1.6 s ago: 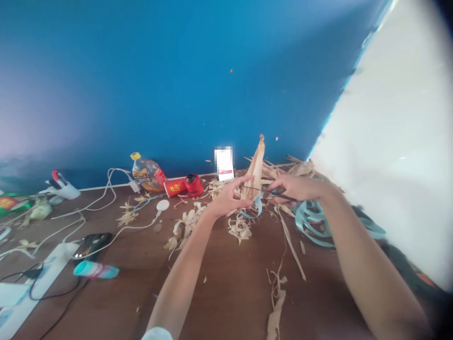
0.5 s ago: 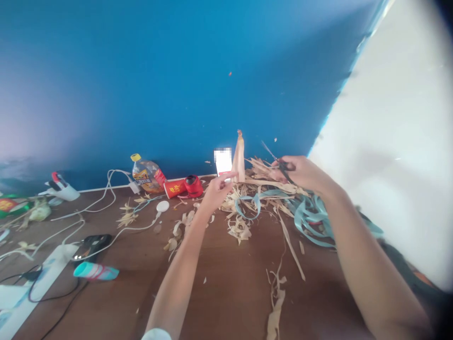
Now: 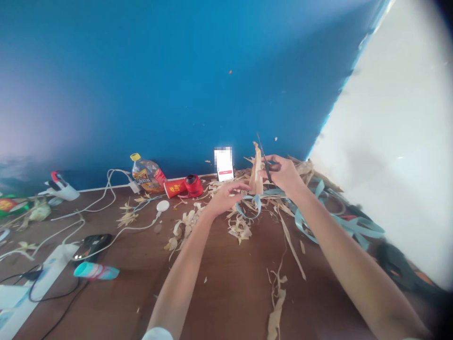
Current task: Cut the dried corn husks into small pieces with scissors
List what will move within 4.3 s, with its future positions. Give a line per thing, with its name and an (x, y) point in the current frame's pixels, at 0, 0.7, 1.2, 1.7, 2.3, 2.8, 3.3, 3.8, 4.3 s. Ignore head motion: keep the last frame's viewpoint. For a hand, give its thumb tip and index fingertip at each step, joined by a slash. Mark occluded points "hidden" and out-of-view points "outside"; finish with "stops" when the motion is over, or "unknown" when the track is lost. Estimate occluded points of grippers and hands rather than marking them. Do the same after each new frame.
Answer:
black-handled scissors: (266, 162) (255, 172) (252, 173) (252, 172) (252, 171) (252, 172) (253, 177) (254, 187) hidden
dried corn husk: (256, 172) (246, 182) (245, 183) (245, 180) (244, 178) (244, 177) (234, 168) (239, 168) (233, 179)
left hand: (244, 195)/(253, 190) (244, 185)/(242, 181) (246, 185)/(243, 180) (237, 182)/(240, 178) (241, 179)/(237, 190) (240, 179)/(240, 190) (230, 177)/(231, 185) stops
right hand: (256, 173)/(260, 162) (249, 183)/(252, 173) (250, 186)/(249, 173) unknown

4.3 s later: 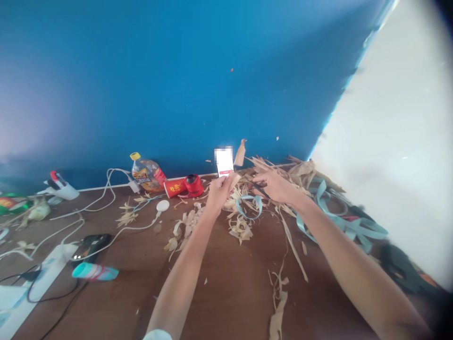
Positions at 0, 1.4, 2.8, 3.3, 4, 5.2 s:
black-handled scissors: hidden (259, 169) (256, 186) (258, 186) (261, 178) (253, 170)
dried corn husk: (234, 178) (243, 176) (240, 176) (239, 176) (238, 183) (240, 177)
left hand: (233, 176)/(233, 187) (240, 177)/(241, 181) (237, 178)/(236, 181) (237, 178)/(236, 183) (236, 177)/(237, 187) (240, 177)/(237, 177)

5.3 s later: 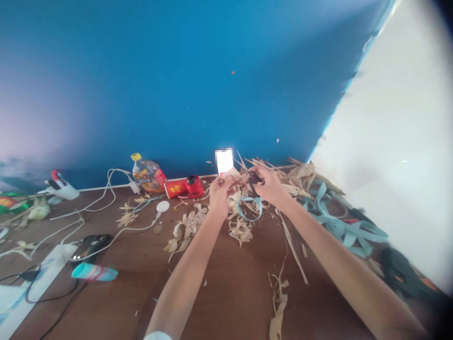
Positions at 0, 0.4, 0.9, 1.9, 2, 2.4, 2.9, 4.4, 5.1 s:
black-handled scissors: (250, 176) (245, 183) (243, 185) (240, 189) stops
left hand: (234, 176)/(232, 176) (231, 175)/(227, 178) (229, 174)/(226, 176) (227, 176)/(222, 178) (225, 175)/(221, 177) (226, 175)/(224, 177) (227, 173)/(225, 179) stops
right hand: (247, 186)/(247, 174) (242, 192)/(237, 187) (239, 194)/(237, 186) (240, 195)/(234, 190) stops

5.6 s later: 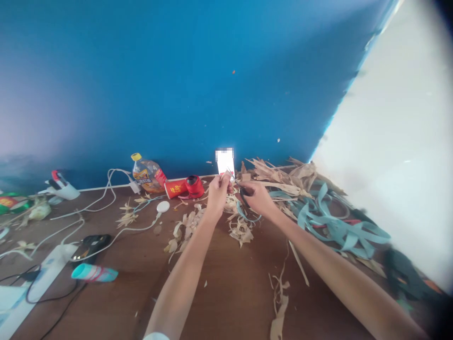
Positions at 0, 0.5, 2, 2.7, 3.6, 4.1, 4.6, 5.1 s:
left hand: (230, 176)/(230, 182) (227, 175)/(228, 180) (228, 175)/(229, 179) (229, 175)/(227, 173) (230, 176)/(229, 178) stops

